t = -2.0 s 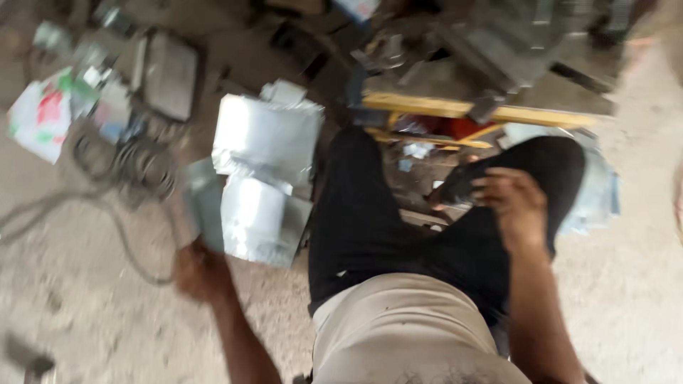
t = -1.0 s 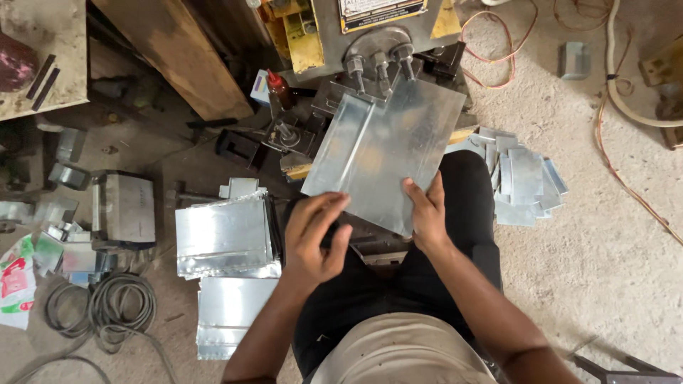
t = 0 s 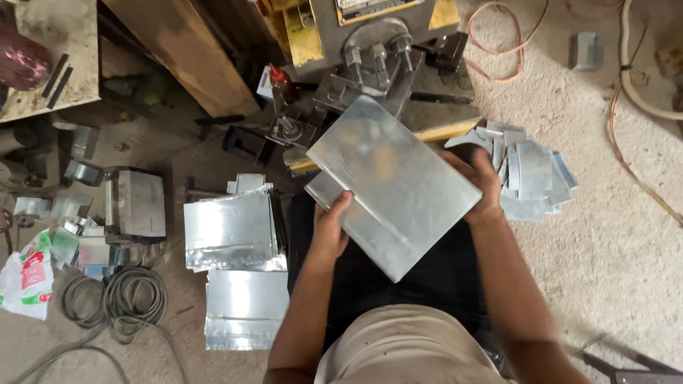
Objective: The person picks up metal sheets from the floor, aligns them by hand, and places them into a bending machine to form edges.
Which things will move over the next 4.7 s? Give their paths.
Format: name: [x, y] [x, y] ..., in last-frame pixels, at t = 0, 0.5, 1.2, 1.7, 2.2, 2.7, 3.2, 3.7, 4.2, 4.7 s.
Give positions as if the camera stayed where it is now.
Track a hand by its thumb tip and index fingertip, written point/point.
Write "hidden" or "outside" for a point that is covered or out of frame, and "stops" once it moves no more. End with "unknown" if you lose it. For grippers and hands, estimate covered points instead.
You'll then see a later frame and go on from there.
ribbed silver metal sheet: [391, 188] [423, 143] [420, 142] [399, 183] [393, 146] [391, 145] [393, 176] [414, 139] [431, 139] hidden
left hand: [346, 198]/[344, 186] [385, 151]/[374, 144] [361, 155]/[375, 140] [346, 228]/[343, 197] [356, 179]/[348, 160] [315, 188]/[342, 170] [347, 194]/[343, 175] [380, 152]/[369, 148] [387, 147]/[387, 139] [246, 318]/[225, 339]
right hand: [472, 162]/[433, 157] [465, 160]/[469, 148] [466, 168]/[470, 151] [499, 169]/[441, 158] [421, 152]/[419, 140] [418, 161]/[418, 150] [487, 159]/[430, 155] [472, 149]/[453, 142] [485, 156]/[473, 138] [527, 194]/[509, 178]

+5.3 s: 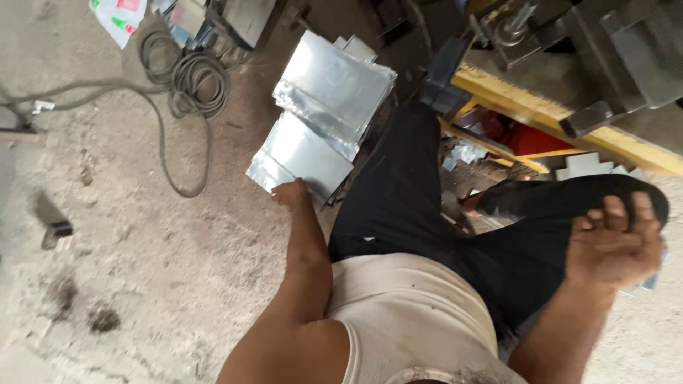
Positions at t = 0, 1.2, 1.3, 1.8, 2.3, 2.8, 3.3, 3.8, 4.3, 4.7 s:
ribbed silver metal sheet: [300, 160] [554, 177] [601, 184] outside [612, 168] [619, 183] [670, 161] [594, 187] [617, 192] [638, 150]
left hand: [299, 181]/[273, 193] [451, 138]/[448, 126] [515, 130]/[514, 117] [578, 168]/[600, 149] [523, 107]/[532, 86] [536, 183]/[539, 157] [618, 141]/[617, 133] [512, 121]/[567, 136] [524, 201]/[520, 166] [560, 161]/[551, 129]
right hand: [652, 228]/[633, 207] [528, 238]/[528, 213] [551, 234]/[557, 218] [630, 187]/[645, 172] [611, 211]/[628, 190] outside/[661, 204] outside [658, 222]/[658, 206] outside/[636, 201] [622, 177]/[609, 164]

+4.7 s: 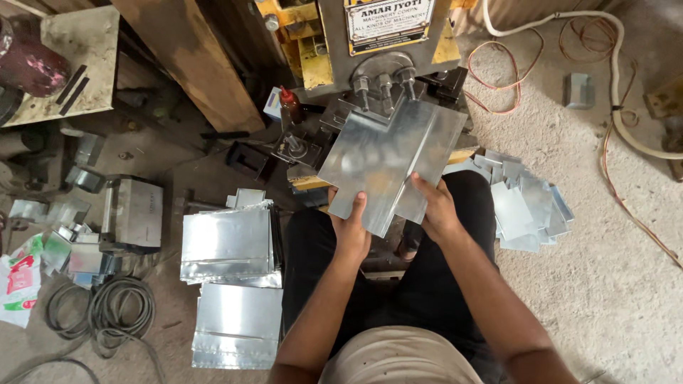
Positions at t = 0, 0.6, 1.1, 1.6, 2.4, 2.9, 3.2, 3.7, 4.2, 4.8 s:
ribbed silver metal sheet: [392, 163] [399, 185] [395, 170] [416, 144] [426, 139] [461, 163] [483, 179] [523, 207] stops
ribbed silver metal sheet: [237, 325] [237, 325] [237, 325] [237, 325] [237, 325] [237, 325] [223, 319] [190, 311] [288, 232] [391, 173]
left hand: [364, 195]/[350, 178] [302, 195]/[341, 173] [362, 195]/[361, 176] [385, 164]/[384, 150] [375, 160]/[377, 154] [238, 313]/[213, 334] [249, 326]/[228, 358] [189, 329]/[178, 336] [249, 258]/[234, 252] [325, 208]/[317, 184]
right hand: [416, 176]/[411, 170] [433, 193]/[433, 178] [506, 179]/[447, 168] [472, 164]/[454, 156] [483, 164]/[467, 154] [487, 200]/[472, 181] [427, 207]/[413, 191] [403, 221]/[390, 217] [392, 262]/[381, 235] [417, 204]/[420, 187]

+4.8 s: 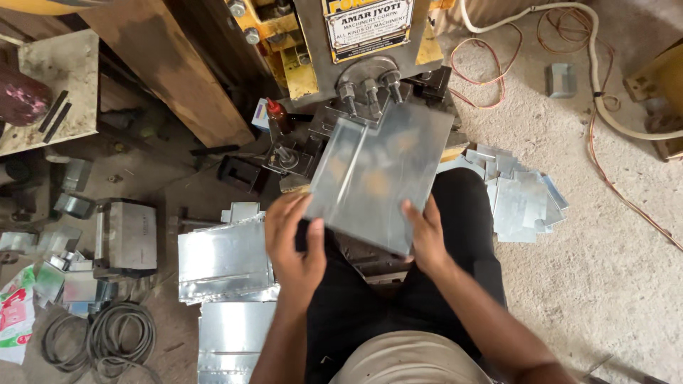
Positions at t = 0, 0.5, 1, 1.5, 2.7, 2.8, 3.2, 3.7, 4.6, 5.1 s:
ribbed silver metal sheet: [379, 176] [379, 170] [382, 216] [397, 161] [370, 192] [373, 183] [378, 158] [370, 205] [392, 155] [403, 152]
left hand: [318, 218]/[307, 195] [263, 210]/[268, 196] [322, 210]/[332, 199] [358, 177]/[353, 170] [337, 243]/[335, 221] [342, 233]/[341, 213] [345, 203]/[341, 187] [298, 223]/[328, 200] [379, 168]/[370, 159] [373, 175]/[377, 170]
right hand: [408, 206]/[409, 190] [402, 192]/[406, 173] [435, 196]/[416, 188] [444, 170]/[441, 164] [456, 195]/[411, 179] [421, 198]/[407, 180] [408, 167]/[405, 162] [415, 179]/[407, 177] [452, 151]/[441, 145] [454, 158]/[449, 154]

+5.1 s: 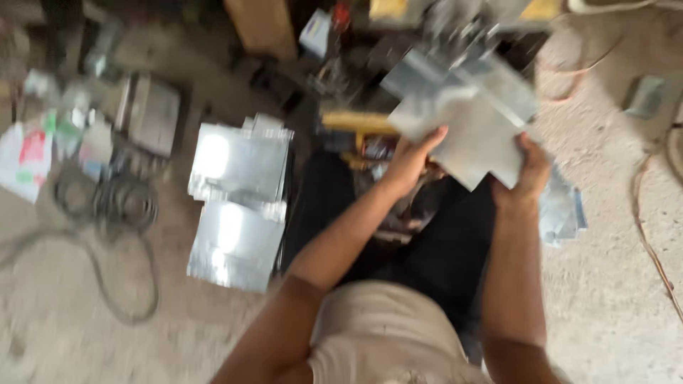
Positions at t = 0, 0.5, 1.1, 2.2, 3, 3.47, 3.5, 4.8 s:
ribbed silver metal sheet: [466, 117] [506, 153] [559, 200] stops
ribbed silver metal sheet: [235, 245] [235, 245] [236, 232] [437, 123] [423, 164] [464, 117] [466, 115] [439, 152]
left hand: [435, 132]/[438, 128] [259, 230]/[230, 247] [216, 248]/[218, 255] [351, 114]/[349, 91] [380, 159]/[385, 147] [431, 123]/[422, 111] [432, 122]/[422, 112] [381, 186]/[380, 160]
right hand: [527, 141]/[522, 135] [566, 194]/[557, 176] [437, 198]/[423, 195] [457, 155]/[464, 140] [507, 156]/[477, 146] [511, 148]/[499, 142] [512, 145]/[499, 138] [503, 193]/[459, 170]

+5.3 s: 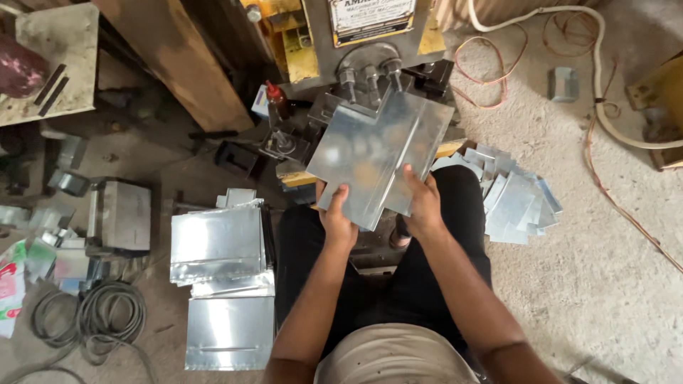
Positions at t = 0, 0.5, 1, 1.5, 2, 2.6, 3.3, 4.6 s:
ribbed silver metal sheet: [379, 158] [391, 189] [396, 169] [400, 149] [403, 151] [450, 176] [508, 206] [508, 206]
ribbed silver metal sheet: [229, 333] [229, 333] [229, 333] [229, 333] [229, 333] [229, 333] [235, 322] [380, 180]
left hand: [343, 188]/[335, 168] [289, 193]/[329, 172] [368, 187]/[356, 172] [368, 157]/[356, 149] [371, 160]/[359, 146] [246, 267]/[234, 273] [241, 339]/[229, 374] [315, 170]/[304, 147]
right hand: [407, 166]/[399, 160] [427, 187]/[423, 182] [468, 191]/[438, 175] [441, 173]/[431, 161] [480, 185]/[448, 162] [519, 219]/[505, 199] [449, 203]/[440, 190] [410, 206]/[415, 185]

